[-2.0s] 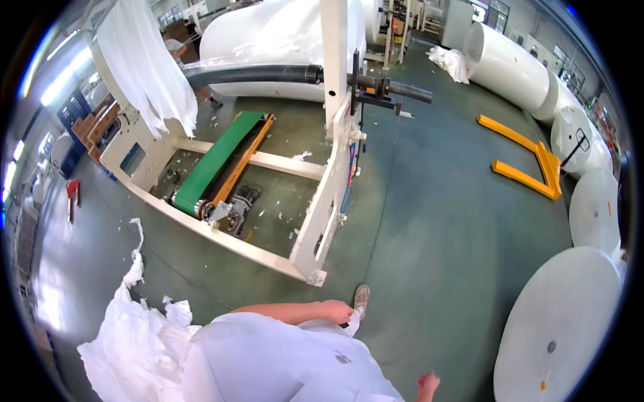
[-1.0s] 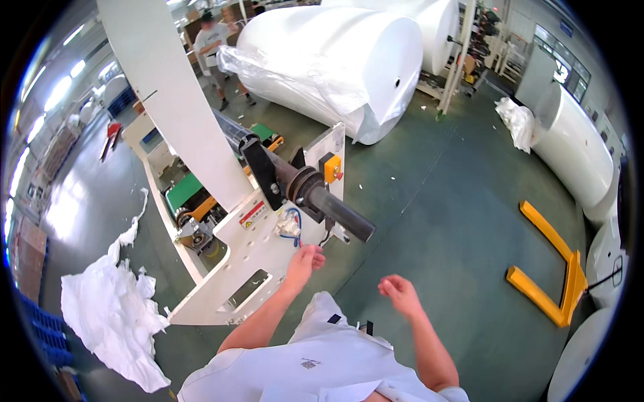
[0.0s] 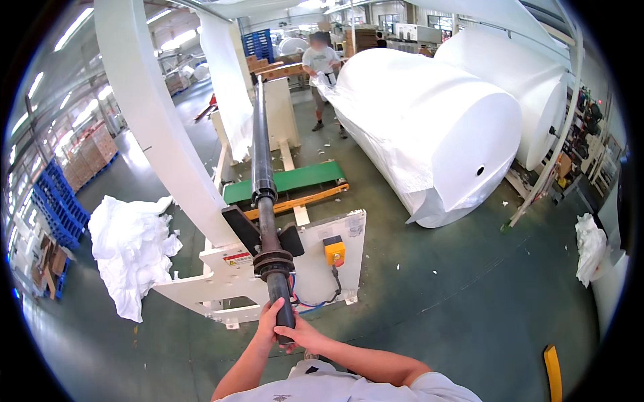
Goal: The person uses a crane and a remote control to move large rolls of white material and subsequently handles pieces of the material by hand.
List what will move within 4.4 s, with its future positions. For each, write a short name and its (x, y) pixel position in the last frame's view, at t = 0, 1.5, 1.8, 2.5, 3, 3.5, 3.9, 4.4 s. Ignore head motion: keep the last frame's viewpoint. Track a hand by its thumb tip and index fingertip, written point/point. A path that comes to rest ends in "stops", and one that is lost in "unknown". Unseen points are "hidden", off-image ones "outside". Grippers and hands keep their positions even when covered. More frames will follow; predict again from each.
right hand: (275, 326)/(279, 320) (283, 329)/(285, 325) (284, 329)/(287, 325) (283, 329)/(286, 322) (287, 328)/(288, 324) (285, 328)/(287, 320) (289, 327)/(288, 322) (295, 325)/(290, 328)

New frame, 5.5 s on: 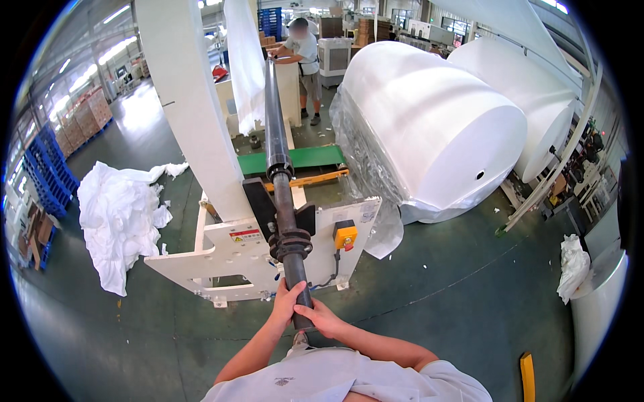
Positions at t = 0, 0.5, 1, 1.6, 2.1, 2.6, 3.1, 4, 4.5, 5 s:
long steel shaft: (281, 175) (280, 175) (280, 175) (281, 174) (281, 173) (284, 170) (284, 167) (325, 164) (368, 253) (388, 284)
right hand: (296, 305)/(292, 305) (296, 307)/(292, 304) (296, 307)/(292, 304) (296, 308)/(292, 304) (296, 307)/(292, 303) (290, 311)/(289, 305) (284, 310)/(277, 311) (398, 331)/(373, 352) outside (471, 381)/(463, 390)

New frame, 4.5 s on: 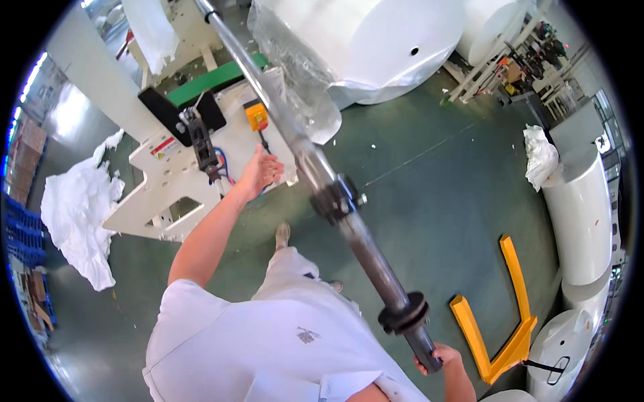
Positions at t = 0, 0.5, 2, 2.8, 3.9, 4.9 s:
long steel shaft: (287, 126) (302, 142) (445, 299) (477, 218) (502, 227) (502, 212)
left hand: (258, 144)/(279, 160) (348, 202)/(362, 213) (411, 189)/(425, 205) (482, 217)/(490, 226) (518, 231)/(521, 238) (509, 207)/(512, 216)
right hand: (437, 353)/(417, 360) (441, 255)/(436, 267) (451, 303)/(439, 315) (511, 306)/(508, 309) (524, 308)/(519, 311) (525, 297)/(521, 304)

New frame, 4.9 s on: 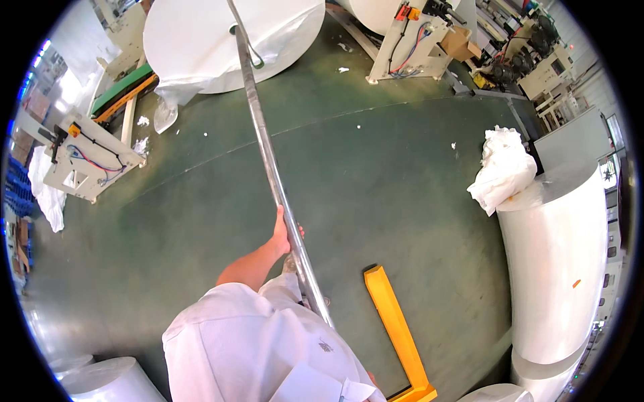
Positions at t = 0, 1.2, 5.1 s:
long steel shaft: (286, 213) (276, 162) (238, 45)
left hand: (277, 205)/(296, 223) (207, 149)/(221, 161) unknown
right hand: (351, 360)/(344, 366) (322, 271)/(311, 283) (259, 86)/(256, 96)

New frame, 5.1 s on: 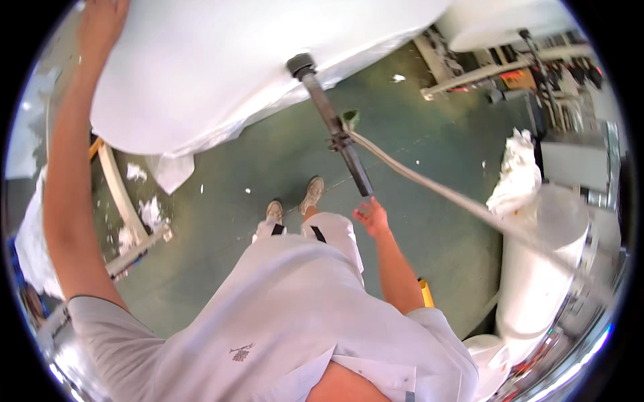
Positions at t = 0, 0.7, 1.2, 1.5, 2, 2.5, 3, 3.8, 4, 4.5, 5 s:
lifting strap with green loop: (463, 203) hidden outside (239, 74) (194, 149) (238, 183) (275, 186) (352, 317) stops
red crane remote control: (511, 75) (511, 75) (511, 75) (511, 75) (511, 75) (511, 75) (511, 75) (512, 78) (510, 80) (522, 96) (478, 176)
right hand: (375, 200)/(366, 204) (389, 265)/(388, 264) (408, 272)/(408, 274) (411, 293)/(410, 298) (441, 263)/(441, 268) (452, 231)/(453, 236) (465, 196)/(464, 195) (502, 78)/(502, 76) (504, 78)/(506, 75) (519, 82)/(510, 82) (469, 154)/(457, 158)

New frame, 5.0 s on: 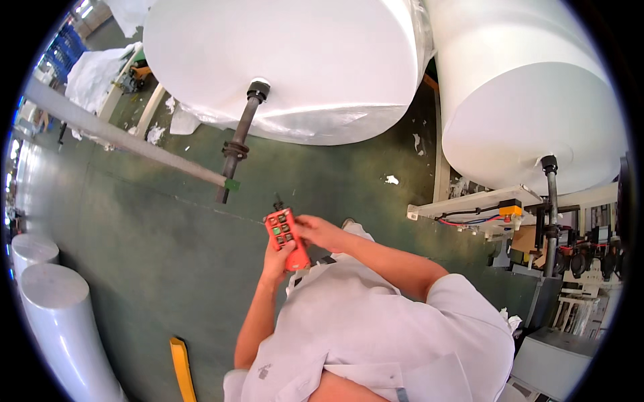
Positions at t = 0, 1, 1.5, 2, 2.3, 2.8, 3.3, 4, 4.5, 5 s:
lifting strap with green loop: (126, 141) (126, 141) (126, 141) (126, 141) (126, 141) (86, 155) (98, 125) (89, 136) (92, 136) (95, 140)
red crane remote control: (287, 239) (291, 254) (296, 243) (292, 216) (276, 190) (274, 168) (303, 199) (302, 185) (306, 189) (310, 194)
clear plastic wrap: (312, 125) (312, 125) (293, 136) (257, 136) stops
left hand: (294, 246)/(288, 233) (301, 256)/(291, 262) (307, 242)/(297, 248) (303, 221)/(293, 228) (276, 199)/(271, 208) (233, 196)/(227, 196) (238, 175)/(234, 172) (237, 178)/(233, 175) (236, 175)/(234, 174) (236, 172)/(233, 172)
right hand: (304, 216)/(296, 217) (343, 179)/(346, 168) (312, 157)/(318, 149) (300, 191)/(301, 194) (280, 186)/(274, 199) (305, 153)/(290, 158) (342, 189)/(326, 185) (336, 181)/(321, 176) unknown

